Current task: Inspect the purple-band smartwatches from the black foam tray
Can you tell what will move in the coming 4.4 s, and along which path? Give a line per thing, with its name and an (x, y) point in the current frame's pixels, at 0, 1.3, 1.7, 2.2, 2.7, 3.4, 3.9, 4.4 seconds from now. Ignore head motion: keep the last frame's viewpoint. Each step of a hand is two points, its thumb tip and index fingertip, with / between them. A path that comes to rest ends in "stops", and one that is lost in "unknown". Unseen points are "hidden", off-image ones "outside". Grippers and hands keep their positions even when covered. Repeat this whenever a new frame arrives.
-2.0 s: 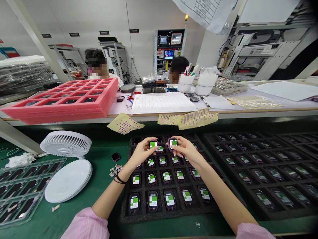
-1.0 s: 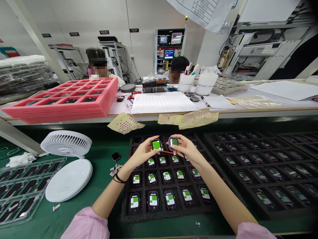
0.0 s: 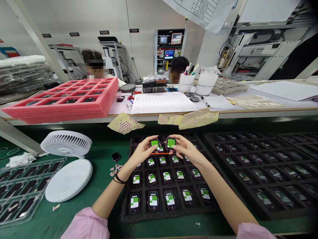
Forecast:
purple smartwatch: (155, 144) (155, 144) (157, 147) (161, 152) (148, 142) (157, 149) (163, 156) (163, 156)
purple smartwatch: (171, 143) (171, 145) (170, 147) (167, 151) (151, 140) (160, 148) (167, 154) (168, 155)
orange stick tool: (162, 154) (162, 154) (162, 154) (162, 154) (162, 154) (176, 147) (176, 150) (179, 152)
left hand: (158, 146)/(159, 137) (162, 153)/(158, 135) (163, 154)/(160, 138) (165, 158)/(166, 144) (149, 146)/(150, 133) (157, 154)/(160, 139) (164, 160)/(170, 145) (165, 161)/(171, 148)
right hand: (172, 146)/(169, 137) (172, 142)/(168, 138) (167, 152)/(165, 141) (167, 148)/(162, 141) (162, 145)/(160, 146) (171, 138)/(165, 142) (168, 157)/(162, 147) (165, 160)/(159, 148)

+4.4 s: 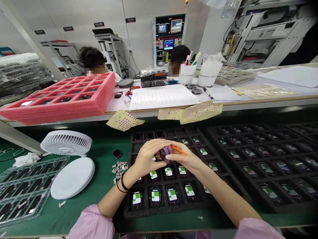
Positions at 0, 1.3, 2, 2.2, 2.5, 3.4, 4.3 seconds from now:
purple smartwatch: (163, 153) (162, 152) (163, 153) (163, 153) (162, 148) (158, 142) (159, 137)
purple smartwatch: (168, 151) (166, 150) (167, 151) (167, 151) (166, 146) (169, 143) (181, 136)
orange stick tool: (178, 150) (202, 158) (203, 162) (201, 161) (190, 143) (180, 141) (196, 135)
left hand: (165, 157)/(172, 144) (161, 157)/(166, 142) (163, 159)/(168, 143) (163, 158)/(167, 143) (162, 155)/(165, 140) (163, 150)/(158, 135) (163, 143)/(160, 132)
right hand: (165, 157)/(159, 145) (200, 149)/(183, 154) (201, 152)/(183, 159) (199, 152)/(182, 159) (184, 143)/(182, 154) (172, 142)/(183, 147) (184, 136)/(195, 141)

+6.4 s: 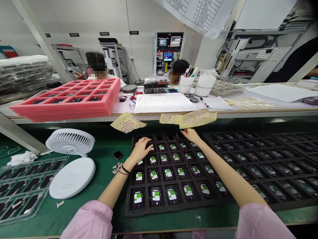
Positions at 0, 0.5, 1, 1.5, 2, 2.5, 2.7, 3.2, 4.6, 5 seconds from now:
orange stick tool: (186, 131) (167, 140) (162, 143) (159, 142) (150, 142) (159, 143) (163, 143) (178, 143) (179, 141) (184, 137)
purple smartwatch: (151, 148) (151, 148) (151, 147) (150, 142) (145, 137) (146, 136) (147, 137) (156, 145) (161, 147) (160, 146)
purple smartwatch: (161, 147) (161, 147) (160, 147) (155, 148) (152, 149) (155, 145) (158, 141) (170, 143) (171, 145) (175, 140)
left hand: (152, 145)/(152, 141) (151, 153)/(152, 146) (150, 152)/(151, 144) (154, 147)/(150, 139) (149, 142)/(144, 134) (150, 142)/(145, 133) (151, 142)/(147, 133) (159, 145)/(159, 139) (163, 145)/(163, 143) (163, 152)/(163, 139)
right hand: (179, 131)/(180, 134) (162, 143)/(161, 143) (156, 143)/(157, 141) (156, 144)/(157, 145) (147, 151)/(146, 147) (153, 140)/(150, 142) (157, 139)/(154, 137) (169, 150)/(167, 138) (173, 143)/(170, 140) (175, 147)/(173, 135)

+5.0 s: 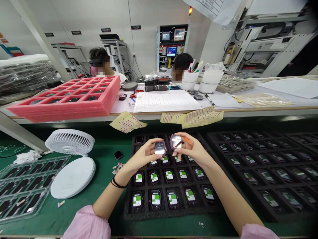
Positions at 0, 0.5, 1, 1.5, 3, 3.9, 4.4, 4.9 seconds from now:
purple smartwatch: (176, 142) (174, 142) (171, 144) (173, 146) (173, 148) (173, 148) stops
left hand: (163, 155)/(163, 141) (163, 149)/(161, 139) (159, 143)/(161, 140) (161, 146)/(161, 139) (160, 145)/(162, 142) (158, 142)/(161, 143) (161, 146)/(162, 142) (162, 148)/(161, 141)
right hand: (175, 150)/(174, 137) (173, 150)/(173, 136) (173, 148)/(170, 138) (173, 145)/(170, 139) (174, 142)/(170, 143) (173, 145)/(170, 142) stops

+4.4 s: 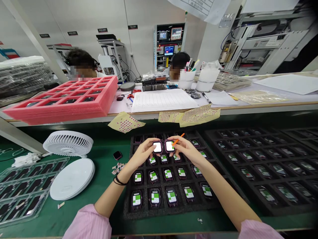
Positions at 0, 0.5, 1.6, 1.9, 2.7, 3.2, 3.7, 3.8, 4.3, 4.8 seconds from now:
orange stick tool: (178, 139) (178, 139) (178, 140) (178, 141) (178, 140) (179, 139) (174, 142) (174, 142) (175, 142) (174, 145)
purple smartwatch: (157, 147) (157, 146) (155, 147) (154, 150) (155, 149) (155, 149) (162, 151) (162, 151) (158, 147) (163, 154)
left hand: (158, 145)/(160, 141) (160, 147)/(159, 140) (161, 148)/(159, 144) (160, 144)/(157, 146) (159, 143)/(158, 144) (159, 142)/(158, 145) (165, 157)/(165, 144) (165, 157)/(165, 144) (161, 152)/(160, 140) (160, 157)/(166, 146)
right hand: (171, 144)/(168, 140) (170, 146)/(168, 140) (171, 143)/(170, 142) (171, 142)/(172, 143) (171, 146)/(172, 141) (173, 143)/(171, 139) (169, 142)/(166, 144) (169, 143)/(165, 144) (170, 142)/(167, 142) (164, 153)/(162, 144)

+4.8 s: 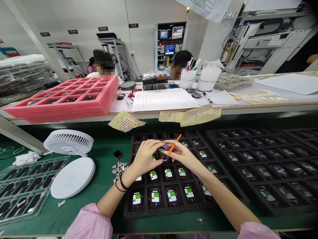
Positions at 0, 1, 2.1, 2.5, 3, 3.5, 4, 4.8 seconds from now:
orange stick tool: (174, 145) (173, 146) (202, 154) (201, 157) (202, 157) (179, 154) (175, 159) (180, 153)
purple smartwatch: (163, 153) (164, 156) (163, 152) (163, 152) (163, 152) (158, 147) (157, 148) (162, 150)
purple smartwatch: (167, 151) (168, 154) (167, 150) (167, 151) (168, 151) (162, 148) (161, 149) (166, 148)
left hand: (161, 157)/(166, 145) (164, 159)/(169, 147) (164, 158)/(166, 144) (164, 159)/(167, 144) (167, 160)/(167, 144) (160, 150)/(164, 149) (159, 151)/(164, 148) (165, 156)/(163, 141)
right hand: (165, 153)/(162, 143) (168, 157)/(164, 143) (196, 149)/(183, 157) (192, 151)/(179, 160) (195, 152)/(178, 157) (169, 153)/(164, 148) (167, 158)/(161, 148) (165, 153)/(162, 144)

